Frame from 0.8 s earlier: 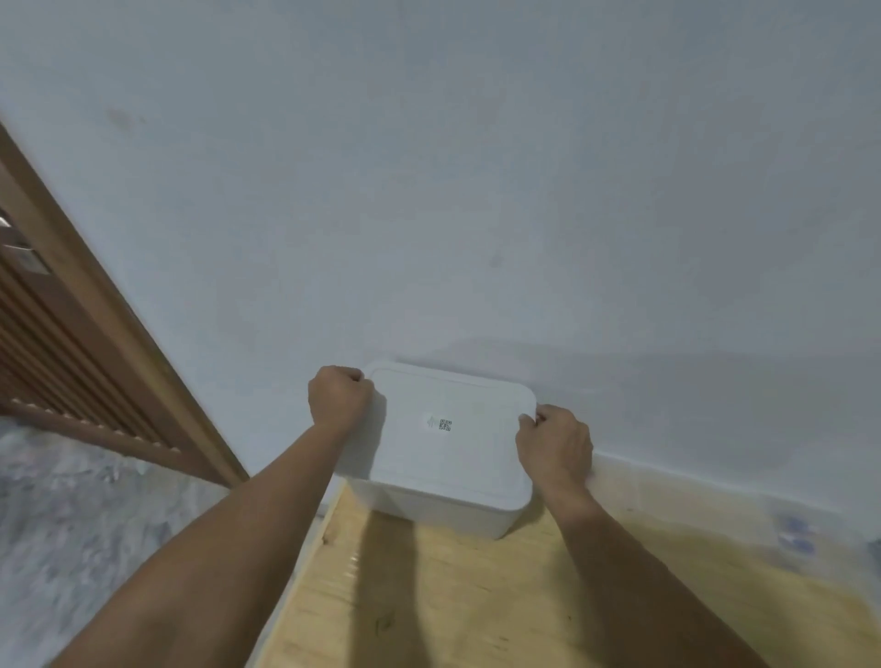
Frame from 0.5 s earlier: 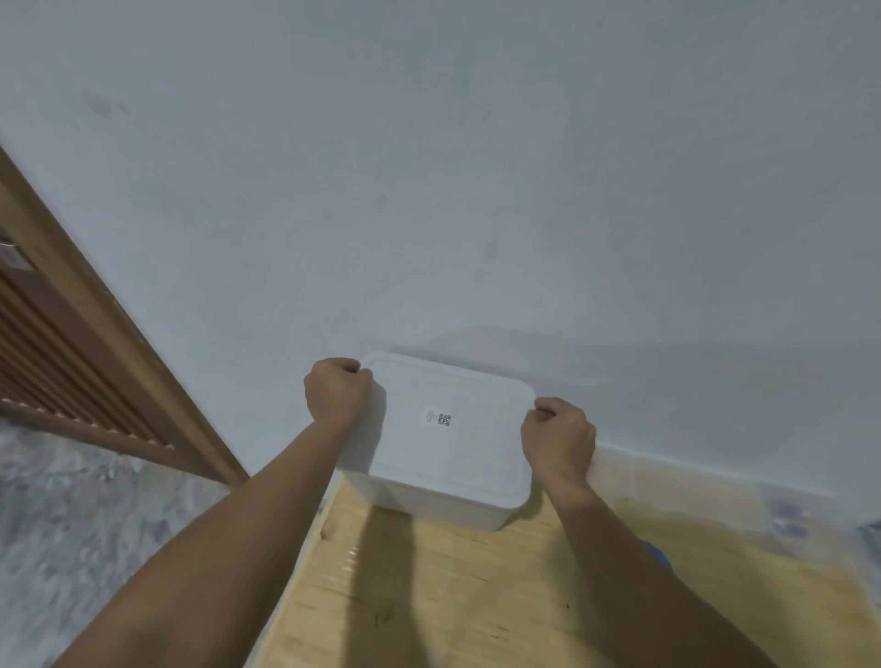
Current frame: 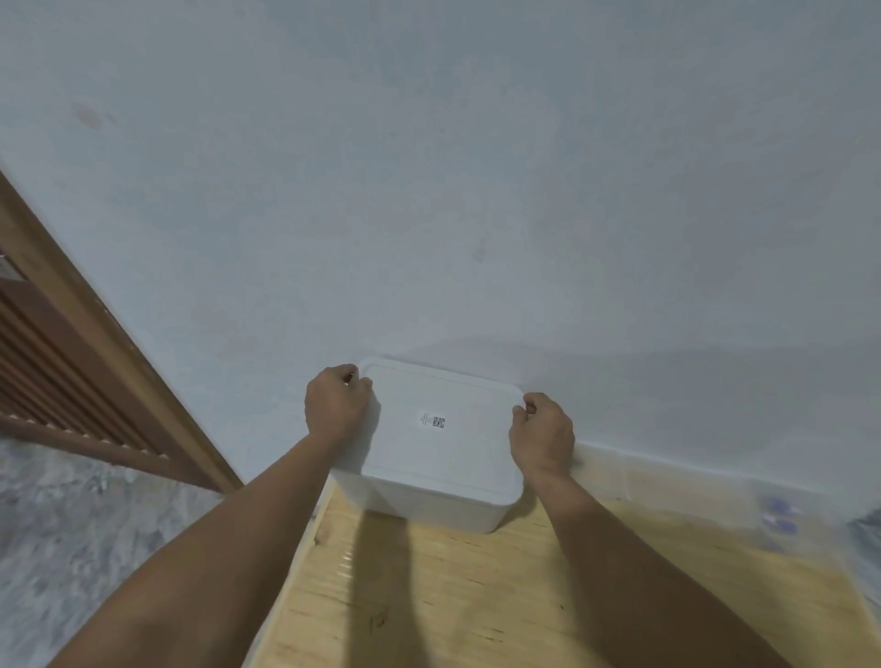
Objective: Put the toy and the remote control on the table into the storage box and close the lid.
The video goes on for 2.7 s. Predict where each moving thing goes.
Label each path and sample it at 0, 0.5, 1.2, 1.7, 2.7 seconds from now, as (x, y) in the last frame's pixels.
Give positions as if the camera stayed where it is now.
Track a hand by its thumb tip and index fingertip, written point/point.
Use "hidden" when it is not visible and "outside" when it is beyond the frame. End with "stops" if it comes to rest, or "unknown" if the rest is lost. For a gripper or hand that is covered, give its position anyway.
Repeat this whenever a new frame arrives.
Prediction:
left hand: (356, 387)/(346, 398) (409, 404)/(383, 364) (364, 370)/(345, 392) (364, 364)/(353, 408) (559, 647)/(550, 587)
right hand: (523, 405)/(528, 397) (457, 418)/(496, 385) (521, 402)/(528, 421) (522, 405)/(528, 422) (616, 582)/(642, 552)

